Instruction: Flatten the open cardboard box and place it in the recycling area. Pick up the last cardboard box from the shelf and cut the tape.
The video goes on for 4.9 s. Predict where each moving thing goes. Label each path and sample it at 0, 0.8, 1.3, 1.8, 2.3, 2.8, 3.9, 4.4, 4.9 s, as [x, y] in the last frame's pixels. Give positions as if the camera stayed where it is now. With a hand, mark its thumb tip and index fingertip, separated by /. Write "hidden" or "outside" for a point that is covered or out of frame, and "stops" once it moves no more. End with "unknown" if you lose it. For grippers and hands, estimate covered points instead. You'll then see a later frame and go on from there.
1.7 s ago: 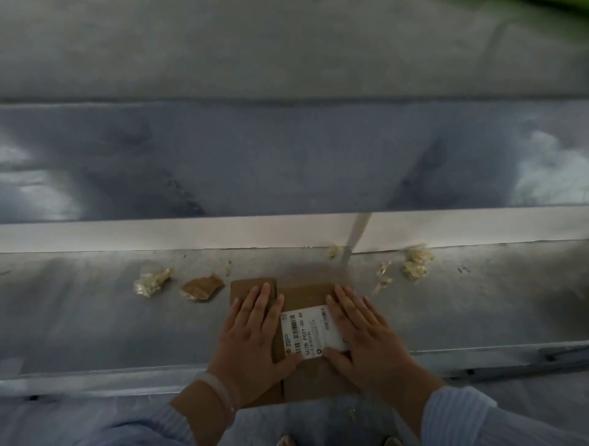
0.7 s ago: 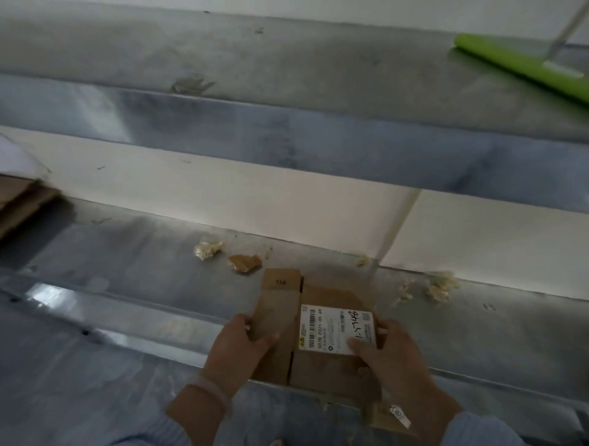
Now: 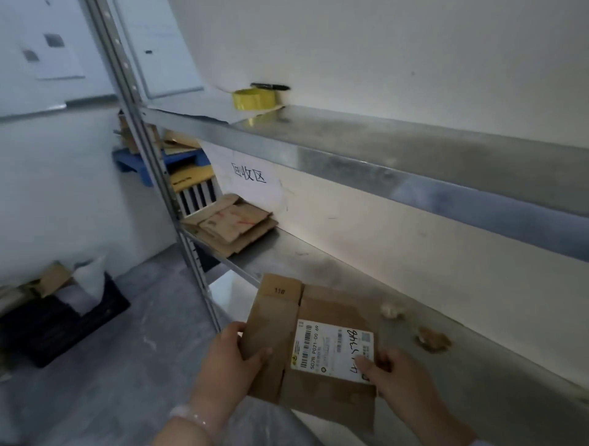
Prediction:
flattened cardboard box with white label: [310, 349] [207, 219] [215, 206] [205, 197] [216, 203] hidden hidden hidden hidden
left hand: [269, 347]/[252, 329] [190, 218]/[181, 211] [208, 210]/[206, 205] [225, 221]/[238, 207] [288, 305]/[323, 288] outside unknown
right hand: [355, 358]/[366, 369] [237, 228]/[242, 236] [239, 219]/[241, 220] [236, 229]/[261, 231] [284, 339]/[346, 354] unknown

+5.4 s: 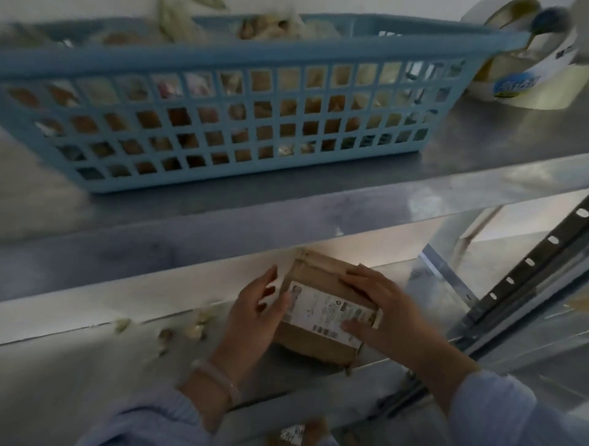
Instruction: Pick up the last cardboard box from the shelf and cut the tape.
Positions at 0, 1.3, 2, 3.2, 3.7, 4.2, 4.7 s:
small brown cardboard box with black print: [324, 310] [300, 306] [298, 307] [294, 318] [308, 314] [307, 316] [305, 323]
left hand: [291, 291]/[282, 266] [248, 319]/[254, 324] [257, 308]/[264, 293] [273, 306]/[287, 271] [317, 320]/[302, 288] [323, 326]/[318, 277] [328, 337]/[324, 289]
right hand: [341, 325]/[340, 274] [291, 323]/[288, 288] [291, 327]/[287, 290] [312, 326]/[298, 283] [347, 323]/[345, 312] [341, 321]/[343, 326] [342, 335]/[343, 346]

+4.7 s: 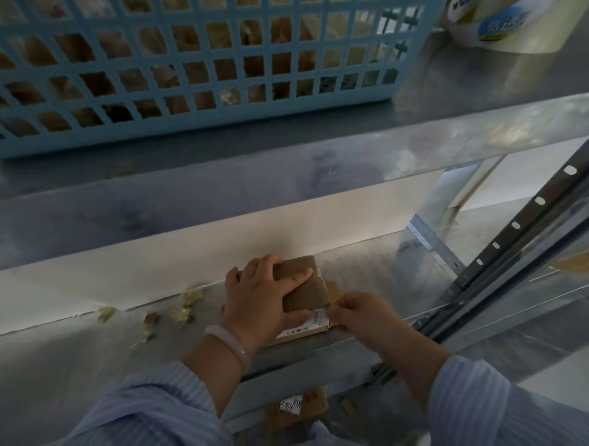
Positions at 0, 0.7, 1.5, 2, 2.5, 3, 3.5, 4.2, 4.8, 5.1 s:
crumpled scrap of clear tape: hidden [336, 259] [324, 282] [327, 273] [326, 255] [323, 261] [321, 266] [322, 274] [322, 279] [329, 270]
left hand: [312, 311]/[308, 265] [311, 320]/[309, 275] [311, 321]/[292, 260] stops
right hand: [327, 309]/[329, 319] [340, 250]/[342, 253] [327, 280]/[321, 278] [328, 270]/[332, 267] [327, 256]/[324, 263] [323, 269]/[328, 253] [323, 264]/[322, 266] [324, 271]/[320, 259] [319, 279]/[317, 275] [326, 275]/[334, 269]

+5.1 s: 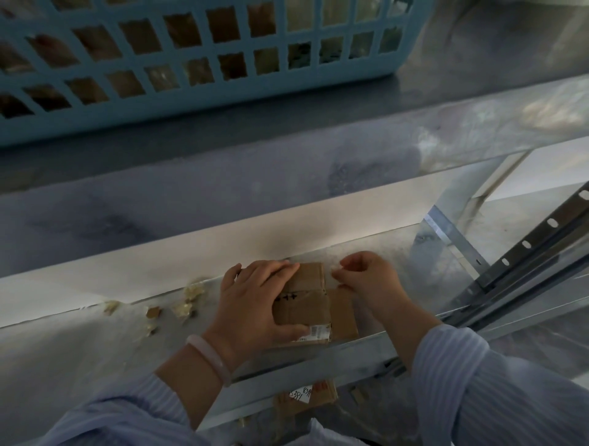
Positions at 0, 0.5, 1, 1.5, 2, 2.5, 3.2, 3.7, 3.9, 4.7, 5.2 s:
small brown cardboard box with black print: [298, 304] [285, 306] [265, 314] [260, 318] [258, 319] [259, 319] [259, 320] [261, 320] [261, 320] [287, 312] [294, 293]
crumpled scrap of clear tape: [335, 269] [346, 271] [357, 273] stops
left hand: [311, 328]/[296, 262] [264, 293]/[267, 251] [237, 304]/[236, 302] [227, 301]/[226, 308] [208, 282]/[208, 281] [225, 282]/[227, 286] [222, 281]/[226, 289] [230, 288]/[233, 293] [225, 306]/[225, 306] [292, 322]/[283, 267] [256, 304]/[234, 253]
right hand: [332, 274]/[341, 266] [316, 250]/[309, 235] [262, 327]/[260, 282] [261, 334]/[256, 285] [260, 335]/[254, 287] [262, 336]/[255, 287] [261, 336]/[255, 287] [262, 336]/[255, 287] [263, 337]/[255, 287] [314, 304]/[304, 292] [283, 322]/[284, 263]

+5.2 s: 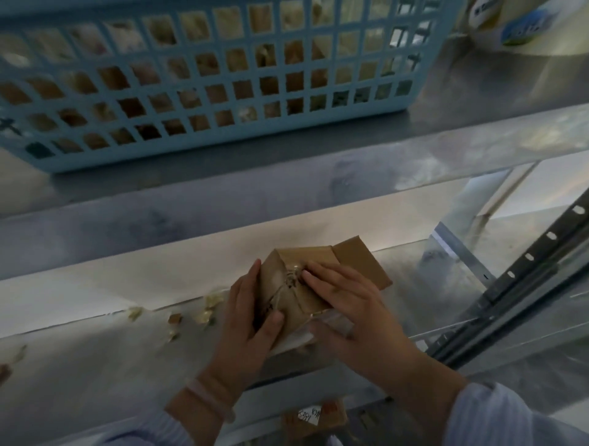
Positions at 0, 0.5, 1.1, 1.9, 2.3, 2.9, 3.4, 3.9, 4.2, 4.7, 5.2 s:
small brown cardboard box with black print: [315, 294] [295, 293] [278, 314] [281, 314] [280, 311] [254, 358] [256, 342] [259, 312] [259, 313] [252, 317] [261, 316]
left hand: [281, 303]/[259, 258] [265, 311]/[253, 266] [245, 319]/[243, 289] [236, 306]/[233, 309] [217, 308]/[217, 316] [237, 287]/[235, 267] [253, 261]/[259, 258] [288, 272]/[292, 272] [290, 275]/[289, 279] [278, 273]/[280, 278] [296, 279]/[300, 282]
right hand: [305, 321]/[305, 267] [283, 331]/[289, 271] [270, 345]/[275, 308] [273, 347]/[277, 309] [276, 335]/[282, 299] [274, 329]/[270, 299] [279, 322]/[286, 272] [275, 335]/[286, 273] [273, 337]/[285, 273] [269, 333]/[276, 271] [298, 290]/[288, 272]

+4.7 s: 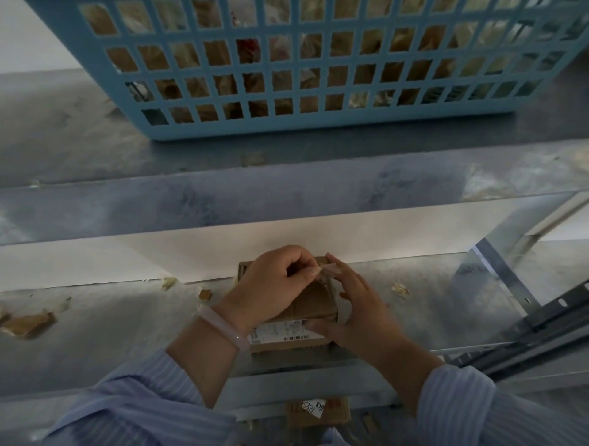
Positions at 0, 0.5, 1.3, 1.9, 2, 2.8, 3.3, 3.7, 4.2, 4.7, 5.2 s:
small brown cardboard box with black print: [288, 305] [295, 306] [283, 312] [267, 323] [260, 325] [251, 324] [251, 323] [252, 321] [252, 320] [251, 321] [246, 323]
left hand: [319, 266]/[321, 271] [334, 274]/[338, 278] [289, 275]/[286, 279] [266, 297]/[264, 301] [249, 296]/[247, 301] [260, 311]/[253, 292] [224, 296]/[223, 307] [222, 307]/[229, 302] [206, 302]/[205, 305] [213, 300]/[217, 296] [202, 310]/[202, 313]
right hand: [303, 323]/[315, 264] [332, 285]/[326, 266] [311, 298]/[313, 269] [274, 332]/[273, 281] [269, 334]/[269, 284] [258, 336]/[265, 298] [256, 335]/[262, 293] [256, 334]/[266, 299] [259, 332]/[268, 296] [259, 335]/[269, 300] [254, 337]/[262, 290]

